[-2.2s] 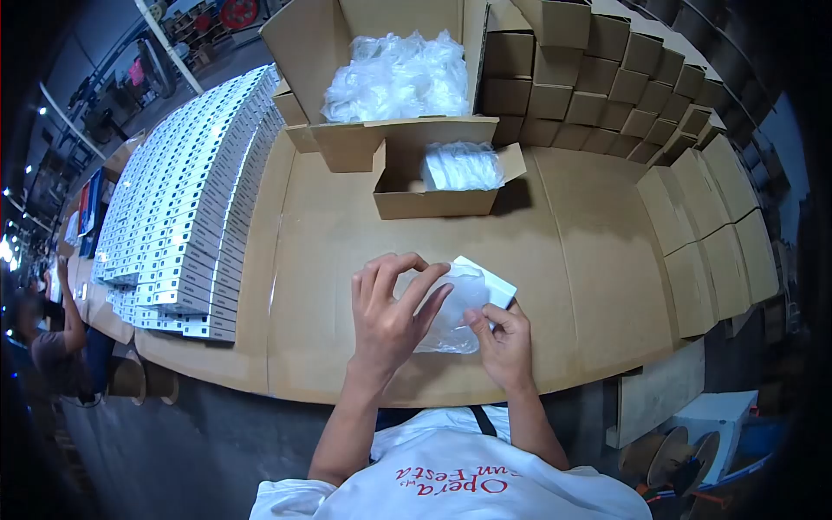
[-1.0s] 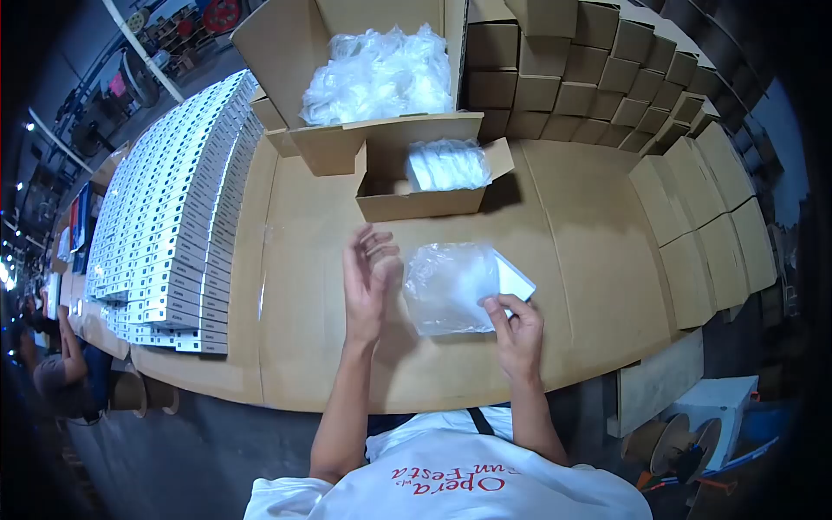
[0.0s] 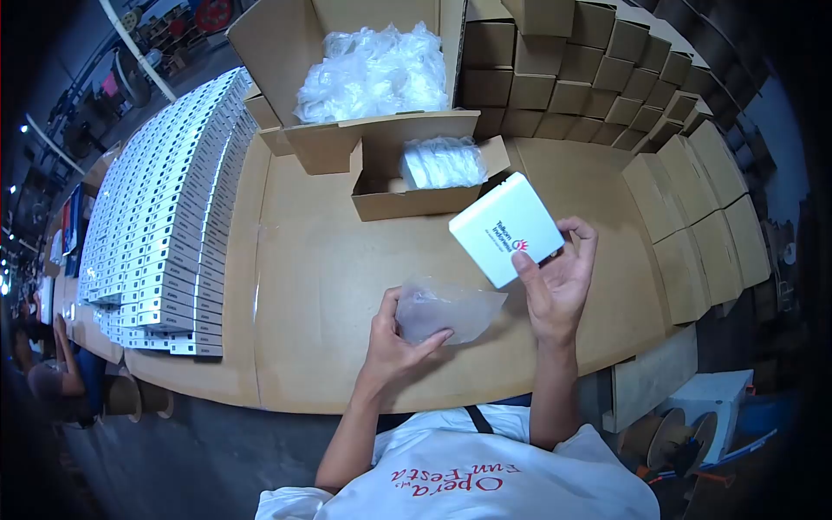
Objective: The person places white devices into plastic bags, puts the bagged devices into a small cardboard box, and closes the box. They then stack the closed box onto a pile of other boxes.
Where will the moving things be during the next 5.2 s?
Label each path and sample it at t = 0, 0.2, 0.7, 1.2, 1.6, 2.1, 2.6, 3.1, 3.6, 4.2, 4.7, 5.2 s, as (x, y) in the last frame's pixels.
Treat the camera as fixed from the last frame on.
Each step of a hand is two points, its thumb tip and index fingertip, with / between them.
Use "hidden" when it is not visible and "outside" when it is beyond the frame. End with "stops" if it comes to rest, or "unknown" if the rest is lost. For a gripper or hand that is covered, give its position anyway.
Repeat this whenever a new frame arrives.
white square device: (507, 230) (485, 236) (479, 242) (476, 261) (483, 264) (458, 273) (422, 280) (427, 302) (428, 297) (430, 299) (430, 306) (441, 305)
clear plastic bag: (446, 313) (448, 315) (447, 313) (435, 308) (438, 310) (441, 313) (426, 310) (427, 300) (428, 293) (430, 294) (430, 304) (439, 306)
left hand: (449, 332)/(421, 291) (453, 337)/(423, 294) (449, 332)/(423, 294) (440, 322)/(412, 289) (439, 324)/(417, 295) (445, 324)/(426, 294) (394, 297)/(409, 291) (379, 286)/(404, 271) (419, 306)/(415, 270) (402, 285)/(413, 286) (388, 283)/(402, 296) (428, 321)/(426, 287)
right hand: (515, 255)/(556, 222) (498, 256)/(539, 228) (494, 253)/(528, 229) (489, 271)/(519, 247) (496, 262)/(519, 241) (466, 266)/(482, 245) (465, 272)/(466, 253) (473, 278)/(471, 271) (447, 304)/(451, 282) (459, 309)/(460, 297) (447, 317)/(451, 292) (452, 317)/(456, 294)

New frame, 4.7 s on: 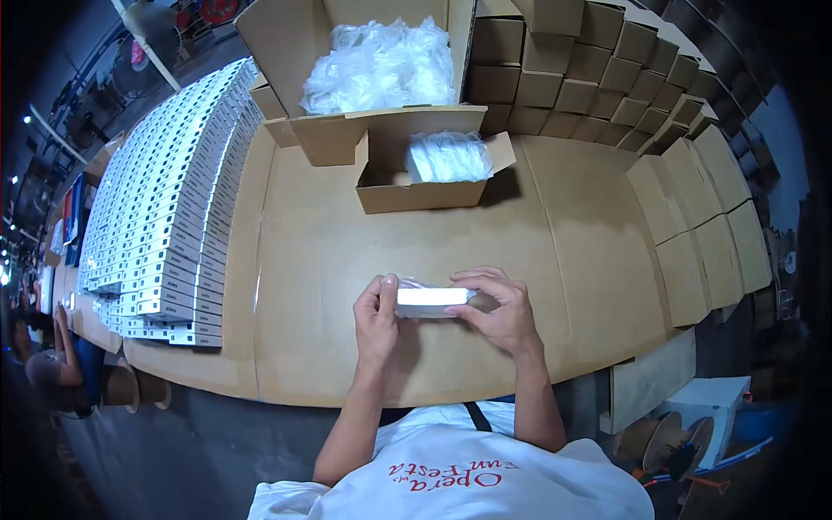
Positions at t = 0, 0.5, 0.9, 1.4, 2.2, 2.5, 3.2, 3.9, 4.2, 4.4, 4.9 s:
white square device: (433, 300) (443, 299) (416, 297) (416, 141) (405, 162) (395, 171) (395, 173) (403, 164) stops
clear plastic bag: (433, 298) (442, 300) (415, 300) (415, 135) (405, 158) (395, 168) (396, 170) (403, 161) stops
white square device: hidden hidden hidden hidden hidden hidden (256, 117) (384, 216) (445, 184) (461, 174) (480, 125)
clear plastic bag: hidden hidden hidden hidden hidden hidden hidden hidden hidden (338, 41) (381, 79)
left hand: (391, 276)/(405, 289) (431, 315)/(430, 280) (413, 307)/(403, 269) (290, 191)/(278, 167) (246, 136)/(241, 124) (246, 105)/(248, 89) (250, 125)/(249, 118) (364, 255)/(364, 227) (340, 70)/(341, 53) (333, 36)/(331, 38) (364, 84)/(358, 92)
right hand: (449, 311)/(455, 287) (455, 311)/(460, 288) (445, 312)/(442, 295) (431, 173)/(440, 169) (409, 176)/(414, 171) (408, 178)/(413, 179) (406, 198)/(417, 178) (396, 217)/(384, 205) (445, 201)/(432, 191) (457, 192)/(446, 180) (443, 157)/(458, 128)

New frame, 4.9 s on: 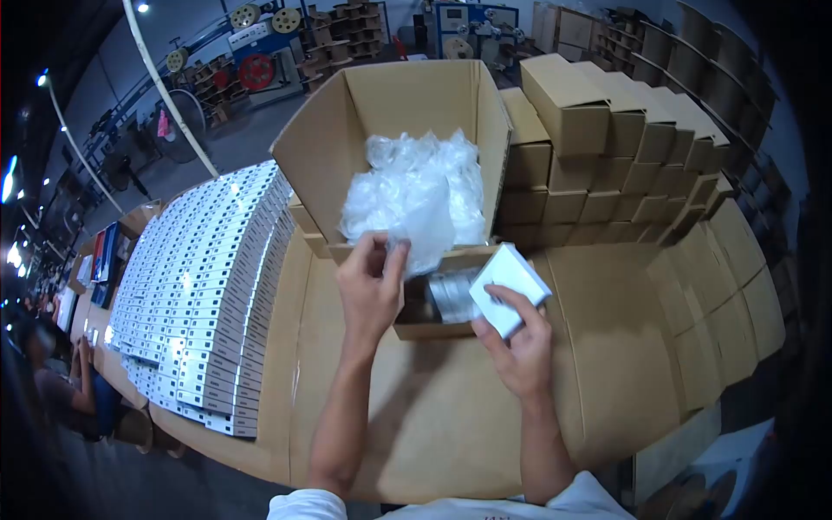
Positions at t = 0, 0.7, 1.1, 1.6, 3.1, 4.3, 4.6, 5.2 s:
white square device: (508, 290) (499, 387) (485, 415) (476, 409) (484, 440) (522, 406) (502, 402) (490, 401)
clear plastic bag: (419, 237) (445, 416) (452, 412) (447, 441) (455, 433) (490, 394) (460, 414) (471, 436)
left hand: (402, 243)/(397, 248) (423, 412)/(410, 392) (427, 414)/(414, 412) (443, 430)/(450, 413) (440, 397)/(434, 392) (429, 428)/(424, 402) (473, 431)/(459, 410) (473, 449)/(464, 426)
right hand: (473, 324)/(489, 291) (487, 412)/(491, 410) (457, 433)/(468, 414) (475, 443)/(474, 426) (486, 445)/(478, 452) (513, 410)/(503, 414) (497, 426)/(491, 411) (495, 416)/(528, 386)

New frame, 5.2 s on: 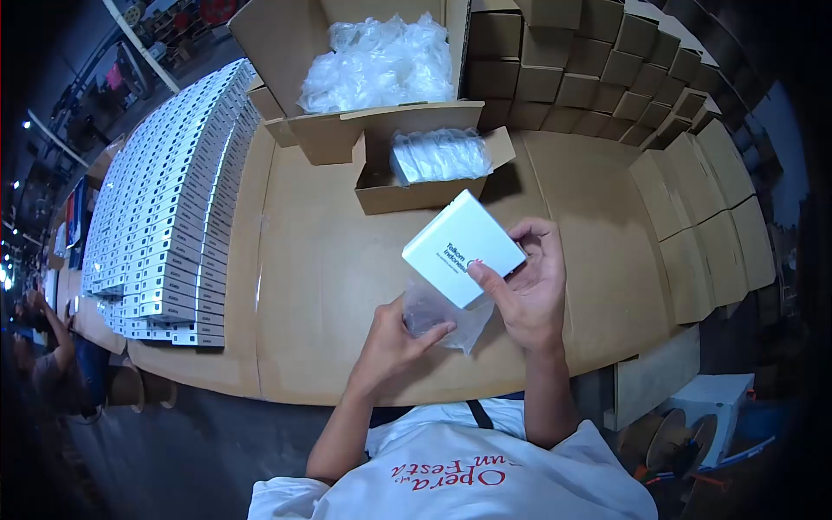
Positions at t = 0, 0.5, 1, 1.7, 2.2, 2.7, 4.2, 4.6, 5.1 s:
white square device: (464, 250) (457, 270) (424, 268) (427, 298) (432, 293) (432, 293) (387, 281) (385, 175) (381, 152)
clear plastic bag: (447, 312) (446, 307) (425, 303) (427, 294) (432, 290) (431, 290) (384, 282) (383, 169) (381, 146)
left hand: (449, 328)/(439, 301) (447, 321)/(436, 291) (390, 282)/(409, 272) (380, 280)/(395, 251) (422, 297)/(414, 257) (398, 278)/(412, 276) (386, 290)/(376, 254) (291, 211)/(257, 163) (253, 141)/(238, 123)
right hand: (472, 269)/(509, 231) (469, 261)/(479, 238) (468, 281)/(469, 259) (477, 287)/(474, 281) (444, 303)/(445, 281) (470, 295)/(471, 282) (430, 295)/(417, 281) (416, 205)/(416, 187) (391, 174)/(391, 162)

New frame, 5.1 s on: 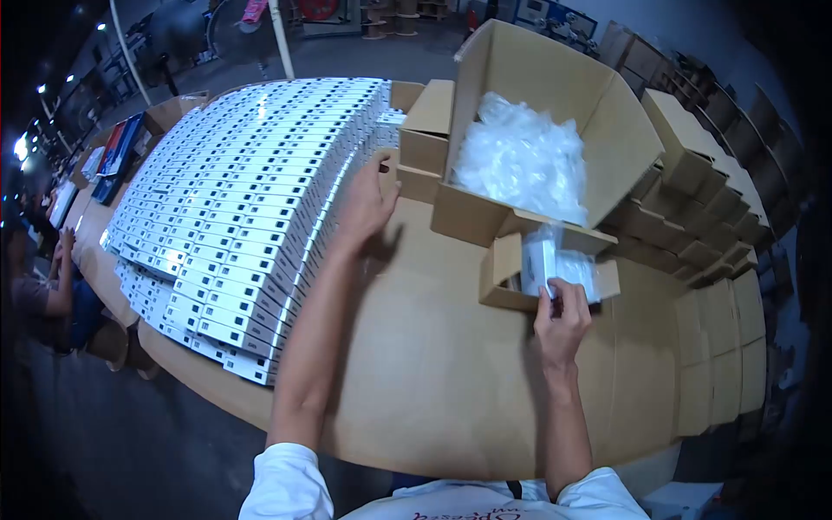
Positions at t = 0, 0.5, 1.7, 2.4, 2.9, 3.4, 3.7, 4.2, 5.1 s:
white square device: hidden (392, 121) (491, 334) (613, 309) (653, 239) (588, 340) (572, 383) (564, 399) (571, 407)
clear plastic bag: hidden hidden hidden (507, 117) (573, 173) (549, 360) (539, 417) (545, 407) (551, 418)
left hand: (396, 187)/(384, 158) (391, 137)/(396, 125) (479, 370)/(492, 351) (507, 113)/(495, 103) (565, 172)/(560, 158) (510, 377)/(511, 350) (535, 401)/(527, 396) (509, 380)/(507, 380) (560, 396)/(565, 376)
right hand: (547, 290)/(552, 280) (535, 291)/(535, 282) (495, 347)/(489, 324) (605, 333)/(604, 317) (632, 256)/(638, 224) (577, 361)/(573, 355) (565, 408)/(567, 399) (557, 414)/(550, 412) (567, 418)/(562, 415)

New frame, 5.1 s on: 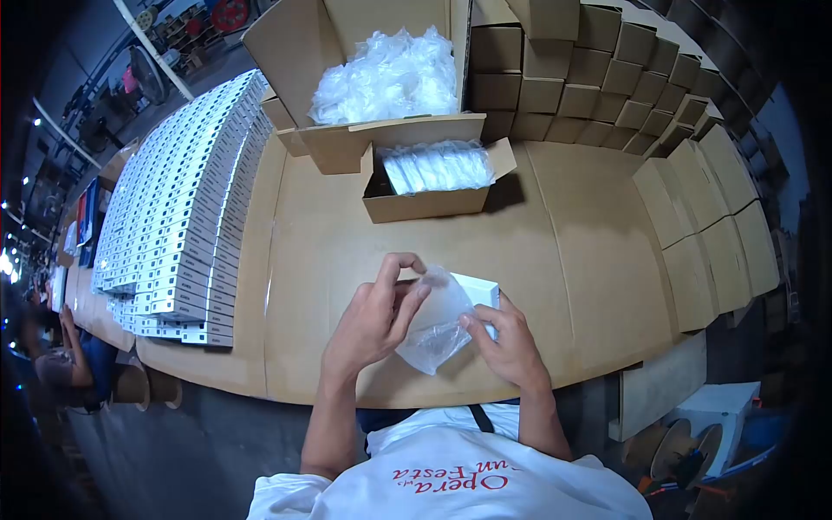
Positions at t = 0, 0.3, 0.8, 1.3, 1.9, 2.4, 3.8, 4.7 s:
white square device: (471, 305) (471, 307) (479, 299) (519, 250) (448, 283) (428, 284) (415, 312) (430, 311)
clear plastic bag: (433, 320) (429, 311) (434, 294) (431, 309) (434, 317) (434, 314) (414, 309) (428, 307)
left hand: (421, 288)/(418, 265) (412, 277)/(418, 255) (375, 275)/(372, 253) (435, 329)/(427, 315) (439, 336)/(431, 320) (441, 332)/(432, 311) (370, 300)/(381, 259) (408, 300)/(413, 298)
right hand: (463, 319)/(467, 318) (463, 323)/(466, 321) (463, 312)/(471, 312) (529, 264)/(554, 228) (475, 290)/(464, 286) (476, 284)/(442, 280) (463, 304)/(460, 300) (457, 304)/(458, 293)

